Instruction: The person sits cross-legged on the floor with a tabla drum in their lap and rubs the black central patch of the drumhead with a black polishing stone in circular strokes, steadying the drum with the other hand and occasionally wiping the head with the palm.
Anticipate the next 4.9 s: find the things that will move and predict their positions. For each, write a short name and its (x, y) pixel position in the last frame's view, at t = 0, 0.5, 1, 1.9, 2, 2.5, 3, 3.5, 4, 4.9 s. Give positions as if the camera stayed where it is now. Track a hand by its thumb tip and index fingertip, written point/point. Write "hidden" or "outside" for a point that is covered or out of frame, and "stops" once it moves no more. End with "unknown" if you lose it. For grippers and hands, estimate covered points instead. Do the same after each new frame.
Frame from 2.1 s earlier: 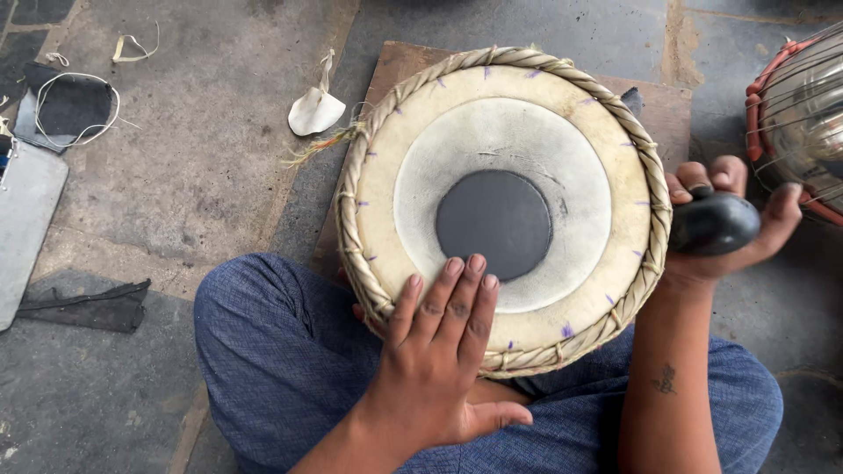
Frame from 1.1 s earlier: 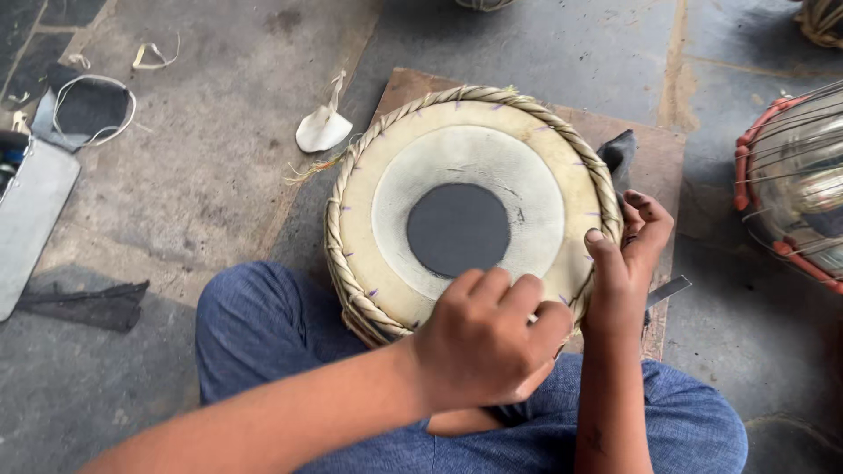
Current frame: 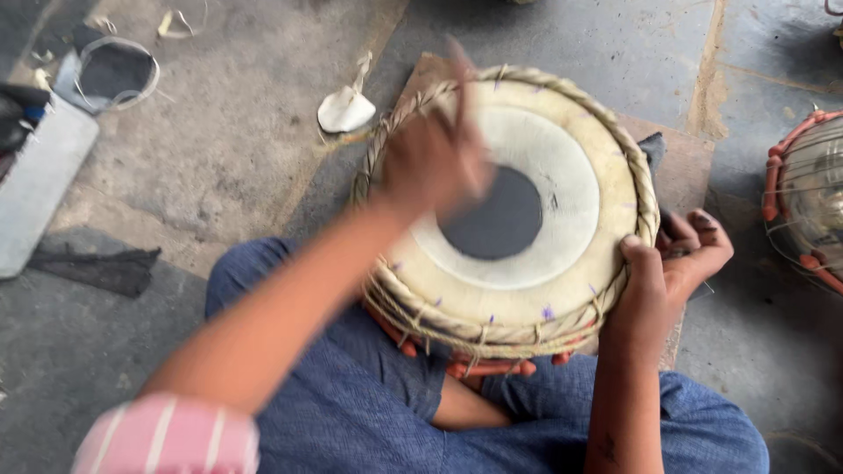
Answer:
tabla drum with cream head and braided rim: (506, 215) (504, 211) (497, 221) (510, 217) (510, 217) (523, 240) (527, 247) (525, 252) (516, 244) (510, 250)
black polishing stone: hidden hidden hidden (562, 296) (539, 304) (615, 152) (612, 190) (608, 229) (605, 270) hidden
left hand: (467, 116)/(440, 56) (518, 146)/(515, 73) (521, 138)/(498, 98) (575, 390)/(564, 207) (528, 280)/(491, 124) (431, 152)/(445, 117) (422, 156)/(434, 121) (412, 166)/(429, 122) (410, 156)/(428, 118) (443, 166)/(466, 115)
right hand: (634, 247)/(693, 213) (637, 249)/(701, 221) (639, 240)/(722, 211) (565, 297)/(582, 252) (524, 279)/(539, 257) (559, 151)/(600, 160) (457, 234)/(493, 205) (440, 287)/(473, 273) (596, 218)/(605, 233) (505, 275)/(510, 256)

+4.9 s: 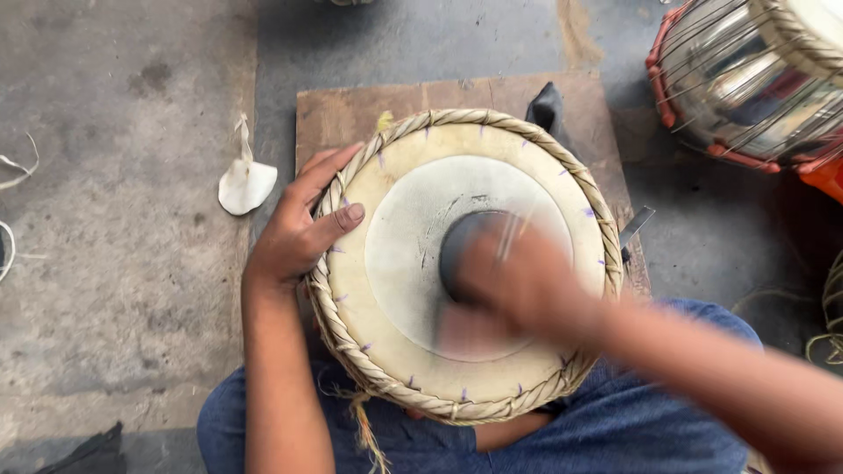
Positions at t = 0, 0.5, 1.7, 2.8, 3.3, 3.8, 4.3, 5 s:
tabla drum with cream head and braided rim: (466, 263) (467, 262) (470, 245) (463, 246) (455, 246) (439, 233) stops
black polishing stone: hidden hidden hidden (536, 140) (509, 327) hidden hidden hidden
left hand: (365, 217)/(363, 152) (359, 215)/(361, 154) (351, 206)/(352, 153) (344, 193)/(341, 143) (538, 311)/(503, 259) (516, 174)/(506, 162) (492, 113)/(480, 83) (479, 105)/(485, 59)
right hand: (473, 292)/(469, 276) (467, 276)/(469, 254) (406, 352)/(422, 304) (468, 267)/(510, 216) (591, 247)/(653, 183) (571, 197)/(591, 145) (580, 210)/(613, 157) (580, 202)/(614, 164)

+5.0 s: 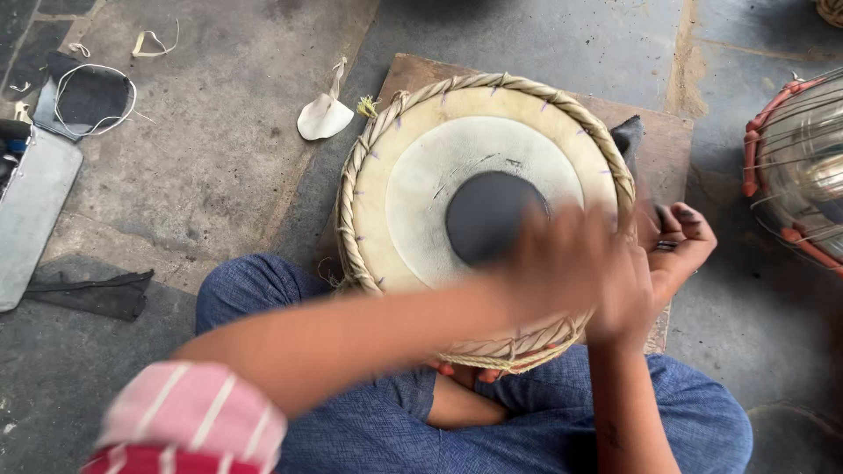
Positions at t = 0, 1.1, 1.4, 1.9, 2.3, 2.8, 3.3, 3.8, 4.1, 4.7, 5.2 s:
left hand: (564, 111)/(585, 65) (517, 198)/(527, 161) (532, 231)/(542, 201) (488, 115)/(481, 86) (549, 222)/(547, 201) (537, 99)/(526, 84) (526, 121)/(510, 115) (506, 138)/(495, 134) (518, 186)/(508, 176) (560, 236)/(546, 215) (522, 126)/(502, 108)
right hand: (630, 235)/(681, 209) (625, 246)/(683, 210) (632, 241)/(706, 210) (635, 239)/(707, 202) (637, 244)/(691, 215) (637, 247)/(690, 217) (625, 253)/(670, 223) (624, 247)/(666, 216) (625, 248)/(662, 217) (623, 259)/(663, 231) (620, 247)/(637, 218)

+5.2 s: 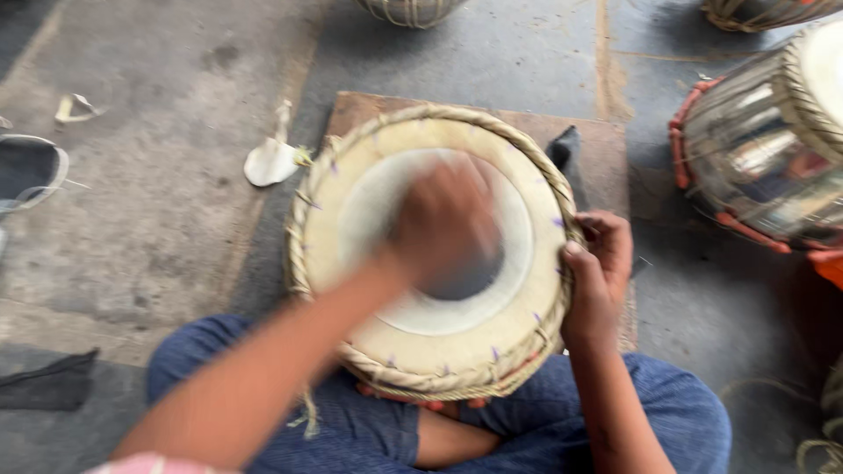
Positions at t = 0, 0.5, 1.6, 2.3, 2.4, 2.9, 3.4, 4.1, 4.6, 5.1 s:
tabla drum with cream head and braided rim: (435, 250) (427, 249) (432, 250) (428, 246) (428, 255) (433, 251) (436, 249) (448, 257) (454, 265) (454, 268)
left hand: (459, 148)/(438, 132) (451, 149)/(430, 140) (489, 237)/(468, 198) (512, 307)/(497, 255) (482, 234)/(457, 186) (476, 196)/(437, 141) (551, 351)/(520, 270) (374, 199)/(342, 141) (367, 203)/(347, 155) (367, 204)/(352, 162)
right hand: (571, 252)/(582, 223) (566, 246)/(576, 217) (570, 252)/(588, 216) (561, 256)/(581, 218) (564, 251)/(589, 216) (567, 251)/(587, 212) (568, 259)/(587, 231) (435, 204)/(469, 181) (488, 174)/(522, 158) (387, 342)/(406, 315)

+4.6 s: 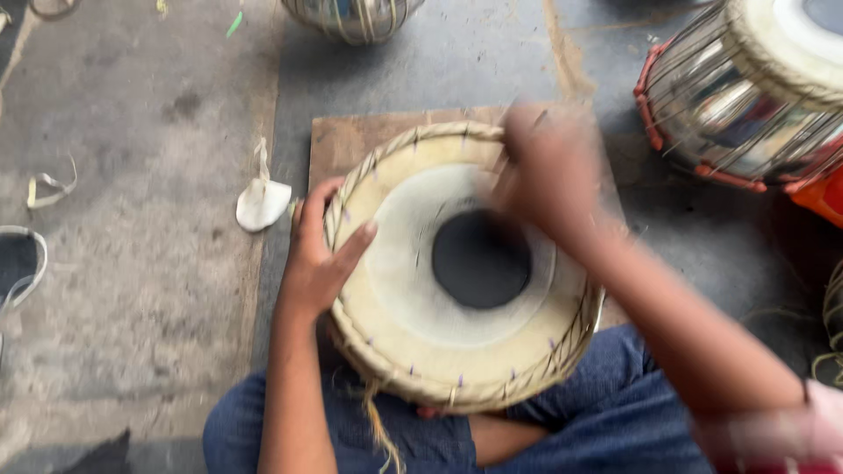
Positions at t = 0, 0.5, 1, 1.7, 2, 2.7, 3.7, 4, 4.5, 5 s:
black polishing stone: hidden hidden hidden hidden hidden hidden (451, 328) (467, 264) (490, 169) hidden
left hand: (370, 225)/(339, 183) (371, 226)/(345, 188) (367, 230)/(342, 193) (369, 235)/(339, 202) (358, 229)/(339, 200) (352, 230)/(337, 200) (353, 228)/(341, 199) (353, 228)/(343, 199) (351, 236)/(342, 202) (349, 242)/(340, 205)
right hand: (480, 175)/(508, 154) (425, 354)/(436, 325) (430, 320)/(437, 278) (448, 241)/(462, 200) (427, 347)/(427, 298) (414, 362)/(418, 279) (429, 337)/(449, 231) (437, 293)/(465, 197) (447, 213)/(483, 140) (391, 377)/(386, 286)

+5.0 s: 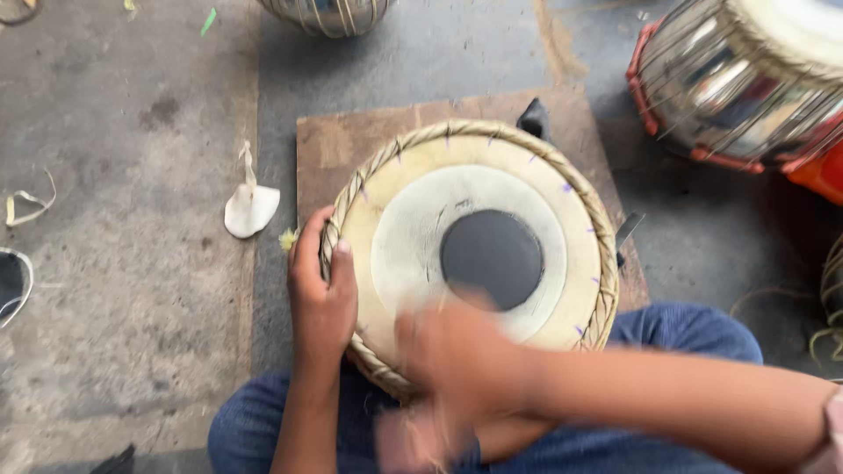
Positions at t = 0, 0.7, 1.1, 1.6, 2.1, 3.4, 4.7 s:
tabla drum with cream head and braided rim: (469, 261) (469, 257) (468, 262) (466, 262) (465, 254) (467, 263) (468, 280)
black polishing stone: hidden hidden hidden hidden (527, 127) (671, 212) (673, 227)
left hand: (341, 247)/(330, 209) (342, 242)/(332, 208) (345, 243)/(335, 210) (342, 244)/(331, 209) (339, 237)/(330, 206) (476, 413)/(427, 369) (558, 344)/(519, 262)
right hand: (395, 387)/(383, 294) (437, 392)/(433, 310) (457, 241)/(477, 191) (428, 377)/(431, 309) (428, 307)/(440, 258) (740, 156)/(666, 154) (757, 168)/(678, 190)

